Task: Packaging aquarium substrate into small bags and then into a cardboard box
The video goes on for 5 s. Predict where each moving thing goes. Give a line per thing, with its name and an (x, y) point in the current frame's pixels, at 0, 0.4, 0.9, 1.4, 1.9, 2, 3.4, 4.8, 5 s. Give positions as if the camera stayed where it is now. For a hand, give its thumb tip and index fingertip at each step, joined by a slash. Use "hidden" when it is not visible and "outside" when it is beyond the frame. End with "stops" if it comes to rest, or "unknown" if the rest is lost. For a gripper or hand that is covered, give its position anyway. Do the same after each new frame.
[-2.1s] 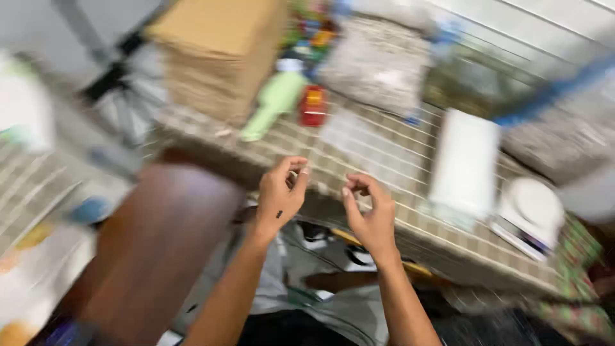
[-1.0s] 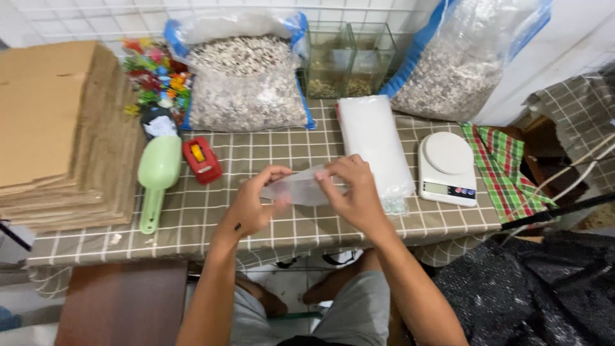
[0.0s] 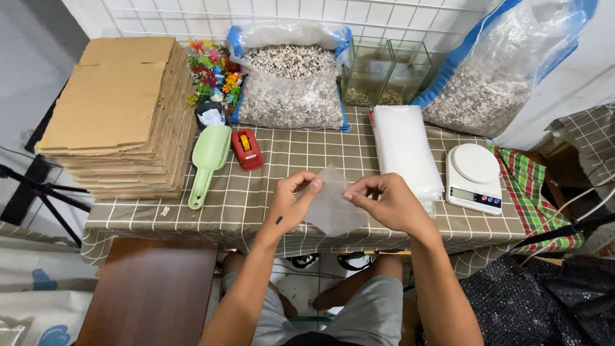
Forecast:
small clear plastic bag: (333, 204) (336, 199) (331, 206) (329, 195) (332, 194) (331, 185) (342, 169) (352, 141) (358, 134)
light green plastic scoop: (209, 157) (209, 157) (209, 157) (209, 157) (209, 157) (209, 157) (297, 67) (292, 70) (290, 68)
left hand: (321, 180)/(323, 189) (322, 186)/(325, 188) (311, 183)/(317, 189) (317, 172)/(301, 165) (312, 180)/(319, 165) (318, 180)/(318, 148) (293, 52)/(284, 40) (290, 70)/(280, 64) (285, 71)/(275, 61)
right hand: (347, 197)/(343, 194) (351, 193)/(350, 191) (340, 193)/(336, 203) (329, 189)/(333, 189) (344, 171)/(346, 173) (340, 167)/(344, 172) (347, 151)/(341, 151) (363, 121)/(358, 118) (367, 116)/(362, 110)

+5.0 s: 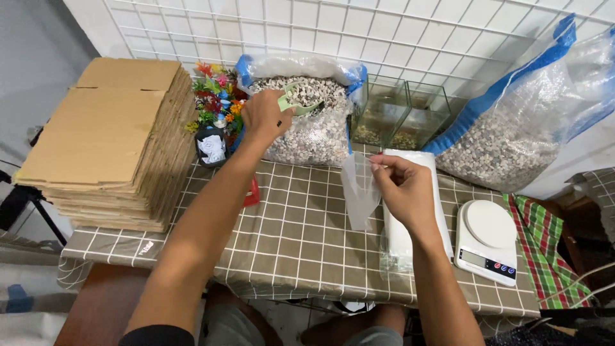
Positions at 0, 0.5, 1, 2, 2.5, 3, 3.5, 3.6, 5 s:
small clear plastic bag: (360, 192) (343, 192) (349, 171) (330, 191) (337, 211) (331, 208) (344, 197) (344, 199) (337, 196)
light green plastic scoop: (297, 102) (285, 98) (274, 100) (272, 164) (297, 185) (322, 159) (268, 132) (265, 127) (290, 114)
left hand: (290, 107)/(281, 95) (277, 101)/(273, 86) (268, 115)/(261, 97) (240, 173)/(246, 150) (290, 169)/(287, 147) (322, 132)/(304, 106) (258, 155)/(250, 132) (258, 151)/(246, 128) (262, 133)/(264, 108)
right hand: (373, 170)/(369, 163) (356, 166)/(352, 160) (355, 146)/(350, 137) (330, 152)/(325, 146) (317, 162)/(311, 160) (358, 158)/(348, 152) (380, 162)/(377, 153) (376, 163)/(375, 154) (361, 150)/(353, 149)

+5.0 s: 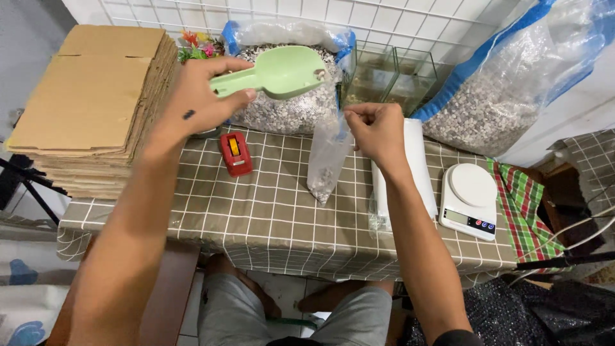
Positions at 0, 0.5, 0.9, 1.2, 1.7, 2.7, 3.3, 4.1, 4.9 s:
small clear plastic bag: (328, 159) (329, 163) (337, 166) (349, 165) (352, 163) (404, 177) (519, 161) (535, 172) (519, 180)
light green plastic scoop: (279, 74) (324, 104) (273, 70) (294, 68) (302, 67) (291, 68) stops
left hand: (252, 95)/(253, 70) (297, 112)/(313, 85) (273, 78)/(253, 65) (287, 58)/(268, 43) (310, 50)/(293, 40) (401, 181)/(411, 150) (522, 138)/(501, 152) (553, 142)/(545, 146) (480, 185)/(475, 186)
right hand: (350, 113)/(342, 112) (354, 113)/(345, 111) (367, 128)/(360, 128) (377, 128)/(369, 128) (373, 134)/(365, 132) (426, 120)/(419, 128) (478, 228)/(491, 212) (479, 222)/(498, 205) (552, 170)/(529, 196)

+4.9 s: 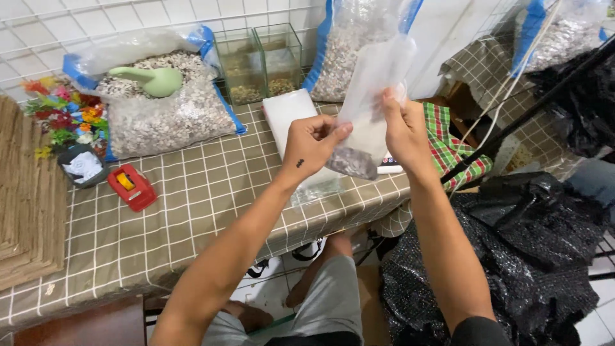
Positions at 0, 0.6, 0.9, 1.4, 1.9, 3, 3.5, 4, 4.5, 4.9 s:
small clear plastic bag: (370, 111) (400, 81) (380, 91) (382, 93) (382, 93) (353, 71) (176, 128) (48, 131) (78, 130) (83, 94)
light green plastic scoop: (156, 81) (156, 81) (156, 81) (156, 81) (156, 81) (156, 81) (156, 81) (156, 81) (156, 71) (170, 67)
left hand: (349, 127)/(345, 129) (311, 136)/(299, 114) (272, 155)/(259, 138) (278, 139)/(266, 139) (283, 125)/(273, 129) (266, 155)/(241, 132) (152, 190)/(180, 165) (14, 168)/(36, 154) (63, 155)/(72, 155) (55, 105)/(49, 109)
right hand: (386, 92)/(380, 121) (393, 86)/(387, 96) (380, 106)/(380, 116) (333, 127)/(330, 123) (305, 122)/(310, 120) (354, 84)/(349, 97) (170, 107)/(169, 122) (143, 111)/(152, 80) (124, 41)/(135, 41) (172, 42)/(174, 39)

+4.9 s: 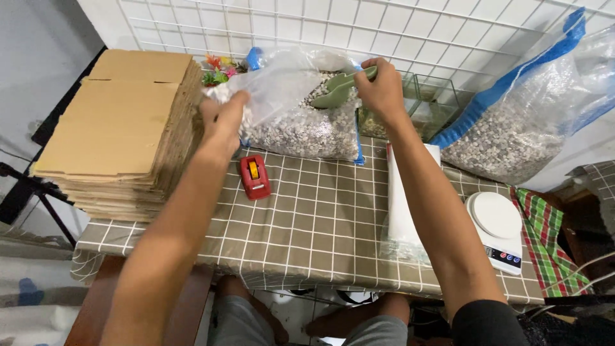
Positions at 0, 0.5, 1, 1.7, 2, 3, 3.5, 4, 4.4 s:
small clear plastic bag: (267, 91) (280, 76) (281, 74) (283, 66) (279, 60) (288, 68) (279, 58) (272, 70) (283, 119)
left hand: (248, 96)/(239, 95) (265, 67)/(249, 71) (260, 42)/(242, 58) (278, 45)/(254, 41) (267, 27)/(247, 32) (272, 49)/(247, 54) (268, 29)/(246, 36) (255, 49)/(223, 62) (246, 119)/(248, 120)
right hand: (361, 74)/(361, 70) (356, 118)/(372, 100) (318, 172)/(325, 156) (327, 175)/(331, 158) (327, 176)/(332, 159) (325, 179)/(330, 163) (327, 179)/(331, 165) (326, 177)/(329, 164) (322, 131)/(306, 139)

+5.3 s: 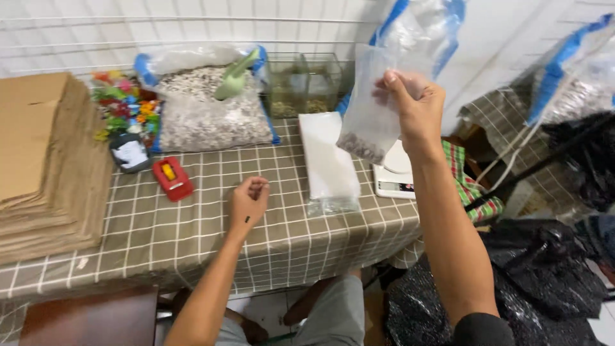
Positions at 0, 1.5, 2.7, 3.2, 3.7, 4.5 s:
small clear plastic bag: (373, 106) (420, 122) (322, 155) (250, 193) (246, 199) (238, 192)
left hand: (267, 187)/(267, 184) (267, 195)/(270, 192) (264, 213)/(252, 165) (225, 202)/(225, 197) (225, 199)/(229, 197) (238, 203)/(234, 200)
right hand: (386, 74)/(384, 79) (438, 115)/(454, 110) (336, 144)/(335, 149) (256, 189)/(259, 187) (217, 193)/(216, 176) (244, 198)/(244, 182)

